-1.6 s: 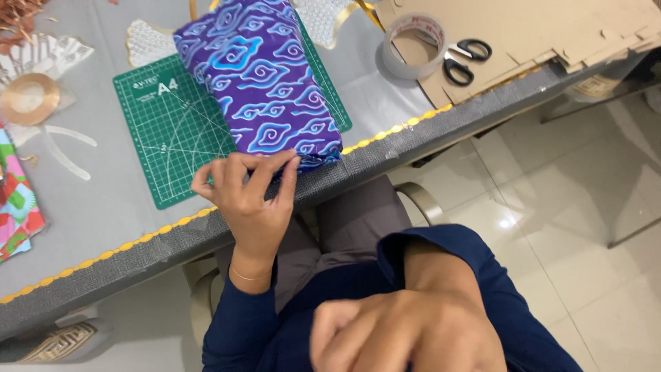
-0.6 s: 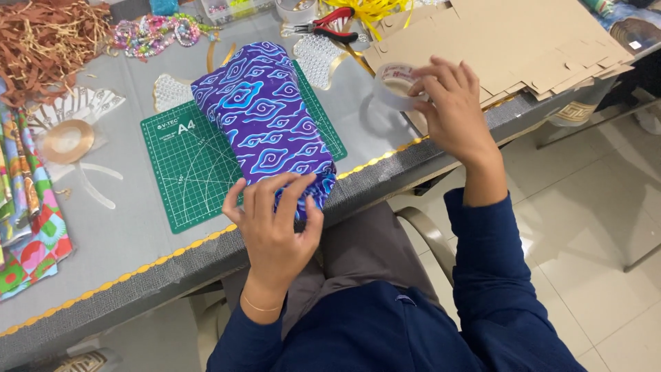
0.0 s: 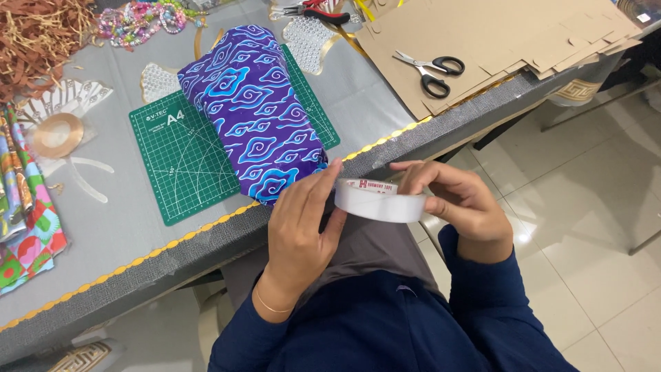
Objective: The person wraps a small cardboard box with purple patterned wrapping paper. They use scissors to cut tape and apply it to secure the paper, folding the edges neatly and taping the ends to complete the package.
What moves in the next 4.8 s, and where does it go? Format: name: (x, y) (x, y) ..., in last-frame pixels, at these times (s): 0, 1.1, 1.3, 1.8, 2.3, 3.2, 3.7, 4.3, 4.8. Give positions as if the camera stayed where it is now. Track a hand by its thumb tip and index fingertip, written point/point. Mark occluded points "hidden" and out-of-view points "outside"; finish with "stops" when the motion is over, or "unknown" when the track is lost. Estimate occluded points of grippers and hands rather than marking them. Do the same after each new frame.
roll of clear tape: (379, 200) (385, 221) (387, 225) (389, 240) (391, 240) (390, 236) (389, 236) (394, 233) (392, 230)
left hand: (346, 200)/(338, 164) (357, 214)/(368, 182) (366, 218)/(387, 198) (367, 224)/(393, 198) (370, 225)/(397, 205) (368, 222)/(400, 200) (368, 216)/(403, 194) (378, 212)/(395, 176) (376, 208)/(397, 169)
right hand: (420, 203)/(405, 199) (408, 237)/(408, 196) (397, 238)/(391, 205) (395, 246)/(401, 226) (394, 246)/(397, 227) (412, 235)/(403, 208) (410, 216)/(403, 217) (417, 212)/(407, 215) (415, 200)/(404, 199)

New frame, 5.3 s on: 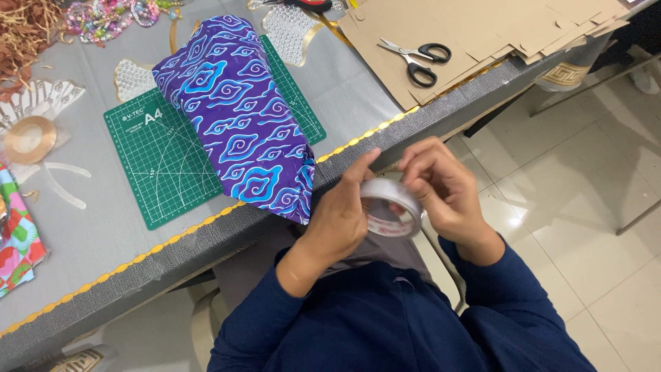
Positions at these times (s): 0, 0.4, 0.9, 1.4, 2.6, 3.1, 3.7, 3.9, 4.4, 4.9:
roll of clear tape: (390, 208) (389, 175) (352, 133) (335, 104) (337, 104) (336, 101) (398, 66) stops
black-handled scissors: (414, 58) (414, 58) (409, 62) (411, 62) (402, 50) (416, 59) stops
left hand: (358, 193)/(374, 150) (403, 190)/(383, 130) (365, 116)/(351, 98) (338, 108)/(329, 73) (343, 111)/(331, 42) (339, 112)/(327, 34) (286, 221)/(284, 183) (290, 240)/(285, 205) (265, 209)/(227, 177) (285, 172)/(264, 150)
right hand: (408, 176)/(402, 182) (407, 142)/(399, 145) (420, 60)/(423, 50) (424, 79)/(413, 54) (403, 73)/(406, 38) (336, 137)/(330, 56) (324, 154)/(312, 126) (296, 217)/(292, 201) (337, 190)/(340, 195) (311, 201)/(299, 208)

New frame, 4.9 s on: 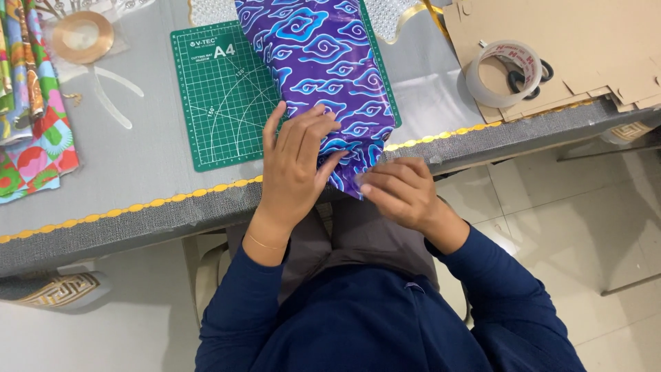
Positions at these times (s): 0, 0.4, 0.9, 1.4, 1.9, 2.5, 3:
box wrapped in purple patterned paper: (323, 77) (322, 58) (313, 40) (307, 40) (311, 47) (322, 67) (338, 154)
left hand: (346, 149)/(340, 120) (359, 165)/(344, 129) (345, 138)/(339, 125) (350, 146)/(338, 126) (346, 144)/(341, 130) (321, 161)/(269, 95) (321, 203)/(262, 152)
right hand: (367, 186)/(358, 190) (363, 143)/(391, 130) (369, 145)/(372, 138) (351, 118)/(346, 119) (342, 114)/(346, 83) (357, 154)/(393, 74) (375, 216)/(401, 161)

